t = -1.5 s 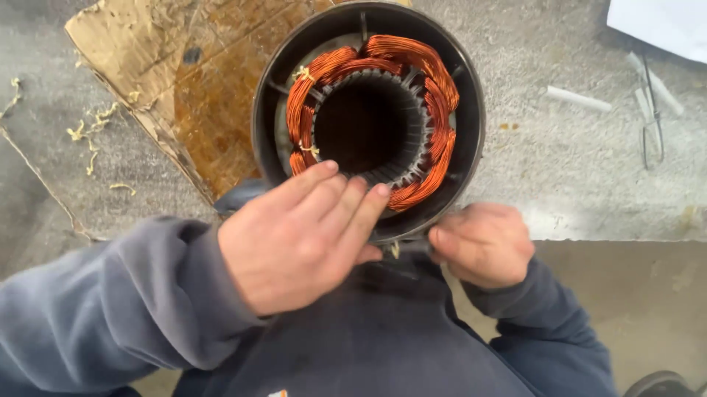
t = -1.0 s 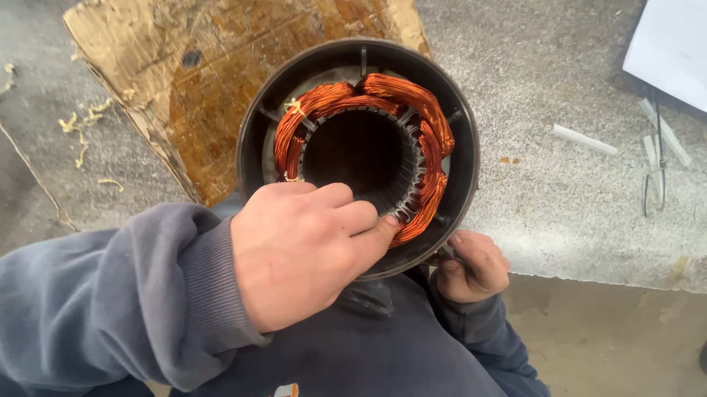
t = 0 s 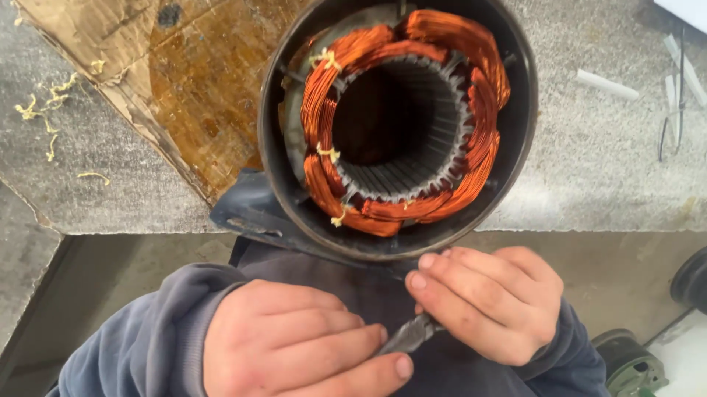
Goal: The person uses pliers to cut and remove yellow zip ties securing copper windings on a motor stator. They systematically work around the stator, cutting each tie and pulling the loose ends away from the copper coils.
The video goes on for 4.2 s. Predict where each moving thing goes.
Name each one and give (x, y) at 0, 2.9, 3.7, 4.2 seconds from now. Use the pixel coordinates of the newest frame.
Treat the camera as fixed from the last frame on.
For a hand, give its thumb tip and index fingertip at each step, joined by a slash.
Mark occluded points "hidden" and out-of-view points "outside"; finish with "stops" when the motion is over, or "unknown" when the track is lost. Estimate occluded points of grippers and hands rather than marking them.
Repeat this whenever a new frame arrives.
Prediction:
motor stator with copper windings: (398, 124) (416, 171) (411, 183) (383, 171)
metal pliers: (413, 333) (459, 217) (445, 236) (468, 248)
yellow tie piece: (408, 203) (405, 195) (398, 231) (378, 254)
left hand: (371, 358)/(403, 361) (395, 182)/(404, 170) (381, 224)/(381, 211) (372, 242)/(366, 222)
right hand: (422, 289)/(422, 282) (500, 248)/(487, 210) (473, 233)/(463, 229) (494, 228)/(482, 240)

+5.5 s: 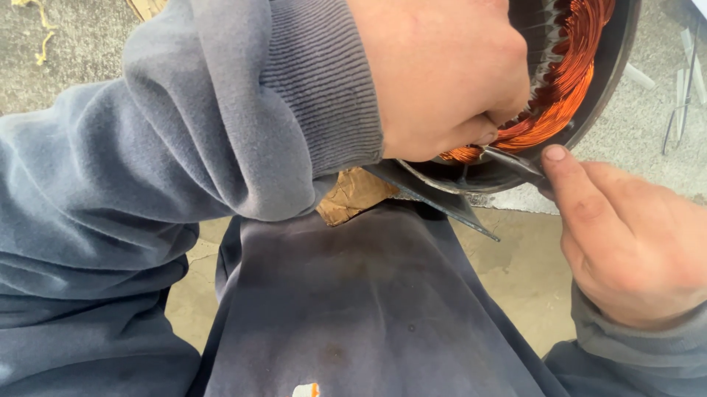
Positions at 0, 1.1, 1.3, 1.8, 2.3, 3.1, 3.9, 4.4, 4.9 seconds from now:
motor stator with copper windings: (497, 55) (491, 56) (498, 40) (517, 37) (569, 8) (444, 113) (461, 87) (467, 69) (425, 89)
metal pliers: (528, 171) (522, 166) (516, 184) (498, 200) (508, 224) (555, 169) (547, 169) (535, 161) (529, 164)
yellow tie piece: (483, 149) (481, 144) (476, 151) (507, 150) (561, 112) (561, 112) (446, 196) (442, 180) (442, 180)
left hand: (485, 124)/(471, 109) (478, 122)/(463, 105) (476, 125)/(468, 108) (492, 131)/(508, 111) (520, 212)/(565, 192) (417, 128)/(474, 88) (449, 155)/(449, 151) (468, 117)/(480, 98) unknown
right hand: (578, 178)/(554, 146) (535, 166)/(550, 152) (524, 172)/(540, 159) (495, 204)/(520, 187) (517, 235)/(523, 198) (550, 181)/(544, 168) (538, 162)/(533, 148) (526, 154)/(524, 140) (519, 158)/(518, 143)

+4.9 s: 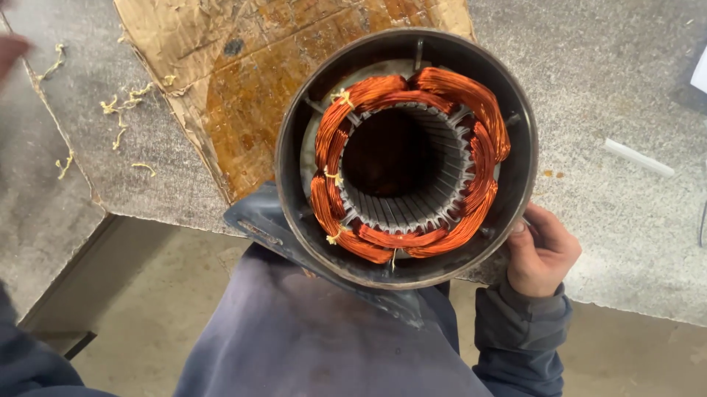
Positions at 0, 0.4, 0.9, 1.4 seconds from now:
motor stator with copper windings: (405, 159) (388, 154) stops
metal pliers: (528, 226) (506, 212) (493, 207) (491, 207)
yellow tie piece: (393, 259) (383, 255) (370, 249) hidden
right hand: (515, 220)/(518, 202) (504, 216)/(507, 198) (497, 216)/(499, 197) (490, 217)/(492, 196)

